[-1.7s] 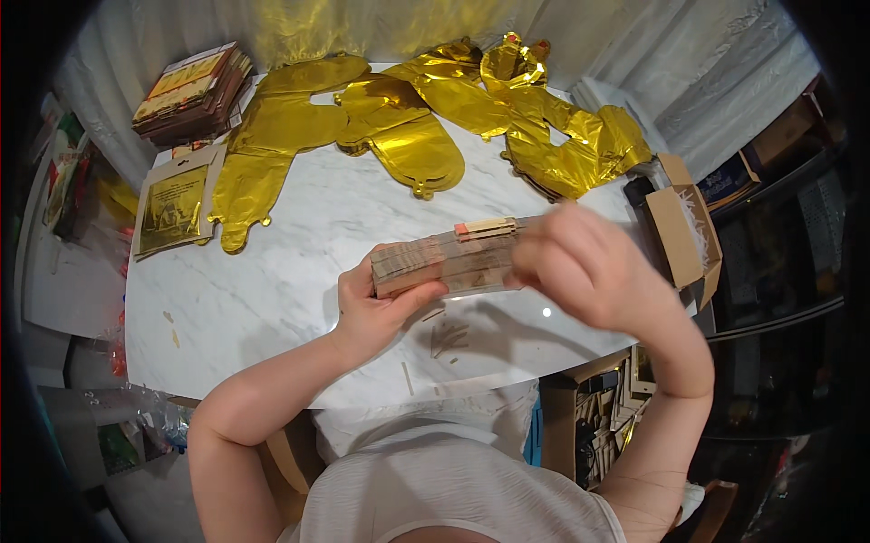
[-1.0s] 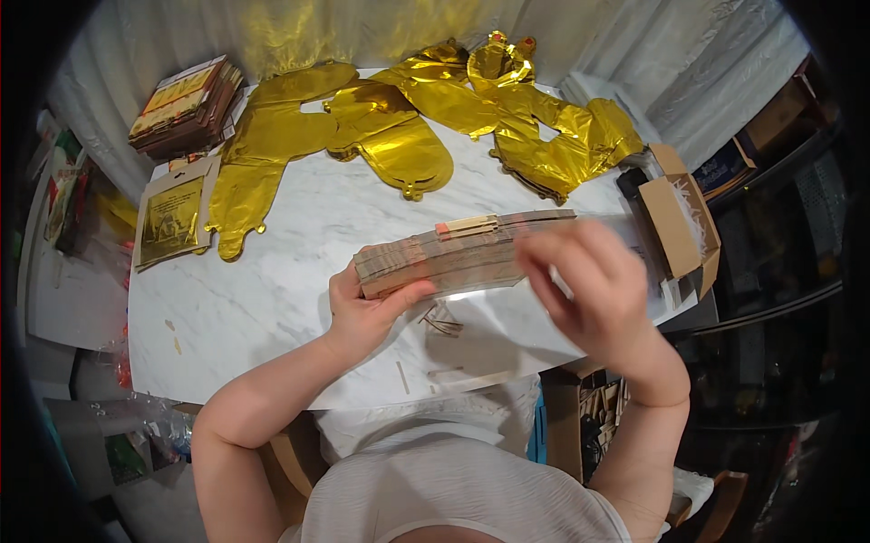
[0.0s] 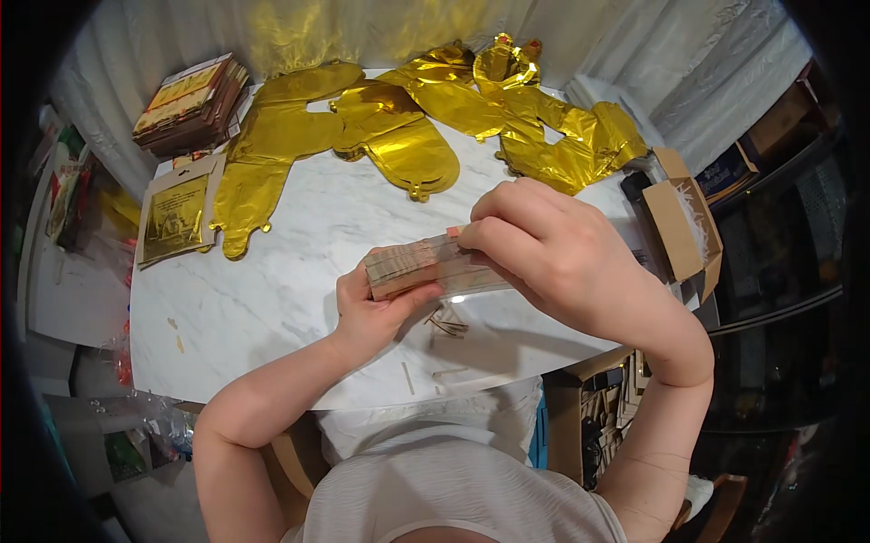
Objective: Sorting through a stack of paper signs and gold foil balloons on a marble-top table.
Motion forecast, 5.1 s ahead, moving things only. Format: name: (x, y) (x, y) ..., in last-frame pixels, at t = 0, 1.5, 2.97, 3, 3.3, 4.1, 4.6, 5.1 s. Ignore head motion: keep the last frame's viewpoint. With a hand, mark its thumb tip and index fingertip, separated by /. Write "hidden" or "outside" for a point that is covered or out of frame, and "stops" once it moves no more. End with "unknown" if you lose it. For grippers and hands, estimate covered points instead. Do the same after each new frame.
stack of printed brown paper signs: (465, 263) (462, 263) (450, 258) (449, 258) (449, 257) (441, 250) (453, 244) (448, 263)
left hand: (433, 293)/(417, 259) (430, 294)/(416, 261) (418, 287)/(407, 250) (418, 285)/(405, 248) (417, 286)/(402, 245) (415, 286)/(401, 238) (417, 288)/(406, 248) (422, 292)/(413, 262)
right hand: (498, 266)/(486, 242) (485, 244)/(477, 231) (486, 244)/(488, 224) (485, 242)/(487, 222) (488, 230)/(493, 212) (514, 280)/(515, 261) (486, 311)/(481, 292) (464, 238)/(462, 221)

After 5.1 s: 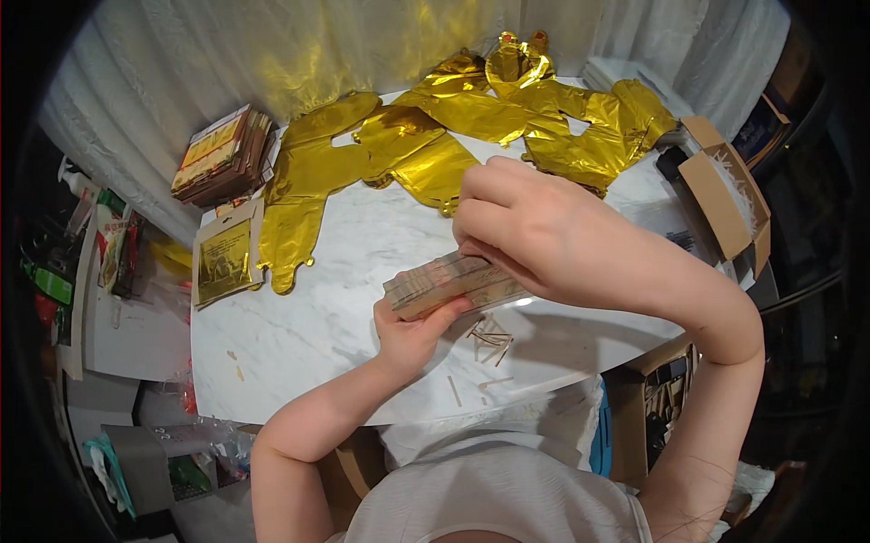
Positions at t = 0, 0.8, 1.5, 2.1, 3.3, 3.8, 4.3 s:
right hand: (483, 253)/(478, 237) (487, 256)/(489, 237) (488, 244)/(488, 228) (487, 250)/(493, 236) (505, 238)/(507, 224) (513, 233)/(518, 224) (520, 233)/(522, 221)

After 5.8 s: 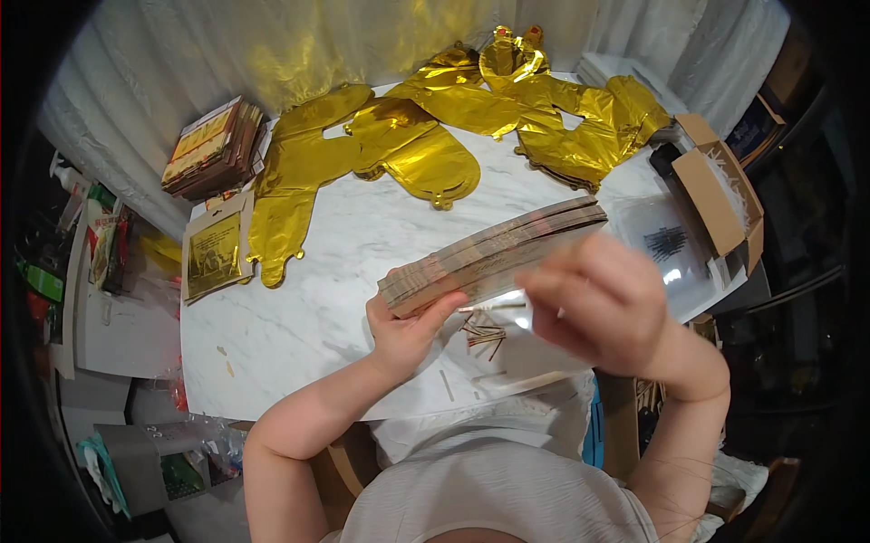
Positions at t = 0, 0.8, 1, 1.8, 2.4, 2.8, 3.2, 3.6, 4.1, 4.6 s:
stack of printed brown paper signs: (487, 255) (473, 271) (475, 263) (477, 258) (479, 260) stops
left hand: (456, 303)/(439, 275) (472, 318)/(422, 261) (462, 302)/(433, 262) (457, 301)/(439, 265) stops
right hand: (532, 307)/(527, 292) (516, 267)/(491, 240) (524, 266)/(500, 237) (539, 239)/(533, 218) (540, 225)/(536, 208) (531, 239)/(521, 222) (520, 242)/(517, 230) (512, 240)/(508, 222) (552, 215)/(547, 205) (527, 234)/(526, 221)

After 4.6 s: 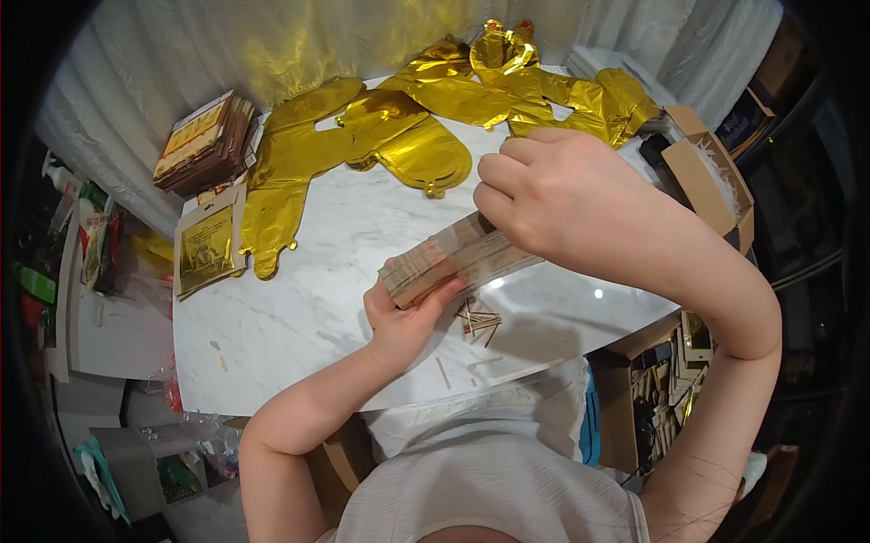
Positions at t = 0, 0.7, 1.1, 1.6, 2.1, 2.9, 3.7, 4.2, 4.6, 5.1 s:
stack of printed brown paper signs: (476, 251) (475, 245) (456, 219) (448, 212) (454, 216) (443, 206) stops
pile of small paper scraps: (478, 322) (478, 322) (478, 322) (453, 326) (429, 330) (440, 330) stops
left hand: (454, 286)/(435, 259) (455, 286)/(434, 255) (423, 258)/(402, 226) (410, 248)/(392, 217) (414, 247)/(399, 220) (451, 285)/(346, 212) (445, 276)/(434, 257) (441, 276)/(433, 259) (442, 278)/(433, 262) (439, 271)/(416, 230)
right hand: (521, 217)/(521, 203) (534, 220)/(516, 205) (509, 279)/(481, 256) (454, 403)/(442, 306) (435, 360)/(413, 326) (487, 218)/(480, 206) (477, 233)/(491, 223) (485, 251)/(492, 220) (476, 265)/(503, 229) (490, 252)/(486, 219)

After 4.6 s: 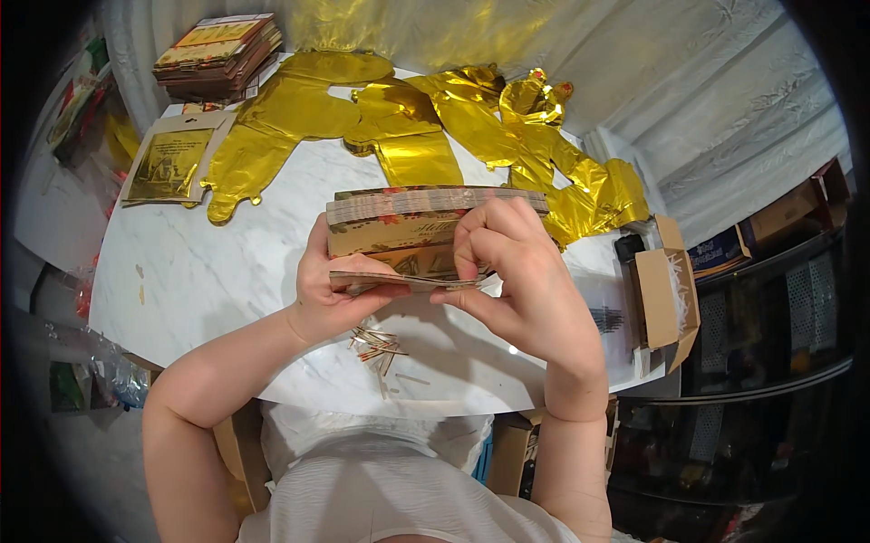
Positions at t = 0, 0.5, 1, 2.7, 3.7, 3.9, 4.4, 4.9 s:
left hand: (394, 295)/(394, 278) (395, 287)/(391, 240) (398, 284)/(378, 222) (404, 285)/(396, 264) (407, 279)/(404, 249) stops
right hand: (444, 302)/(487, 279) (462, 294)/(476, 264) (475, 274)/(462, 233) (471, 267)/(493, 249) (465, 252)/(463, 239) (474, 247)/(476, 237) (465, 281)/(473, 277) (450, 292)/(447, 282)

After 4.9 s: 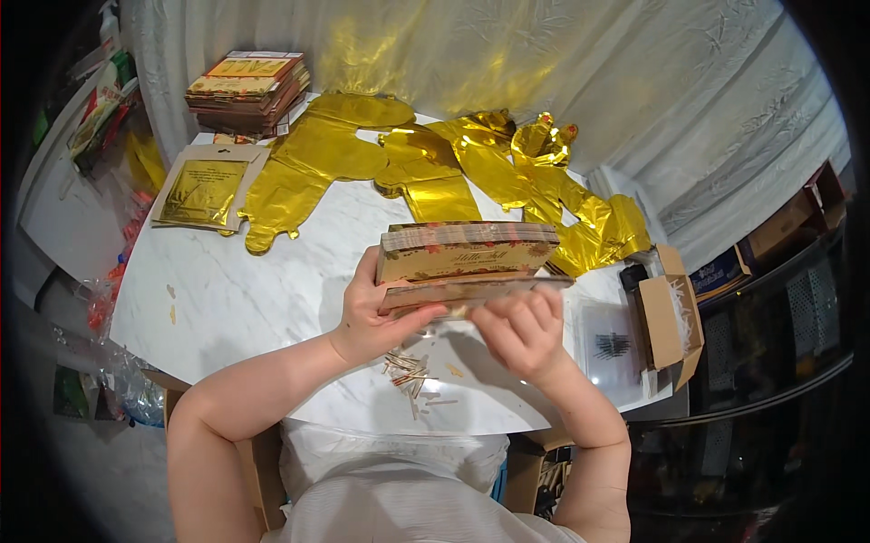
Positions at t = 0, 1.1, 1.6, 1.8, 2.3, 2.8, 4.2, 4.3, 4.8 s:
stack of printed brown paper signs: (468, 263) (448, 275) (457, 274) (456, 275) (462, 273) (460, 273) (463, 285) (465, 286) (463, 275)
left hand: (438, 314)/(437, 285) (440, 325)/(438, 306) (439, 326)/(435, 310) (440, 327)/(433, 310) (440, 328)/(447, 284) (439, 329)/(391, 250) (441, 339)/(434, 317) (438, 341)/(428, 320) (441, 333)/(422, 318)
right hand: (477, 321)/(476, 311) (469, 269)/(448, 251) (521, 265)/(500, 243) (514, 273)/(497, 247) (513, 280)/(505, 260) (509, 281)/(514, 275) (483, 334)/(513, 324) (493, 337)/(516, 324) (507, 313)/(509, 299)

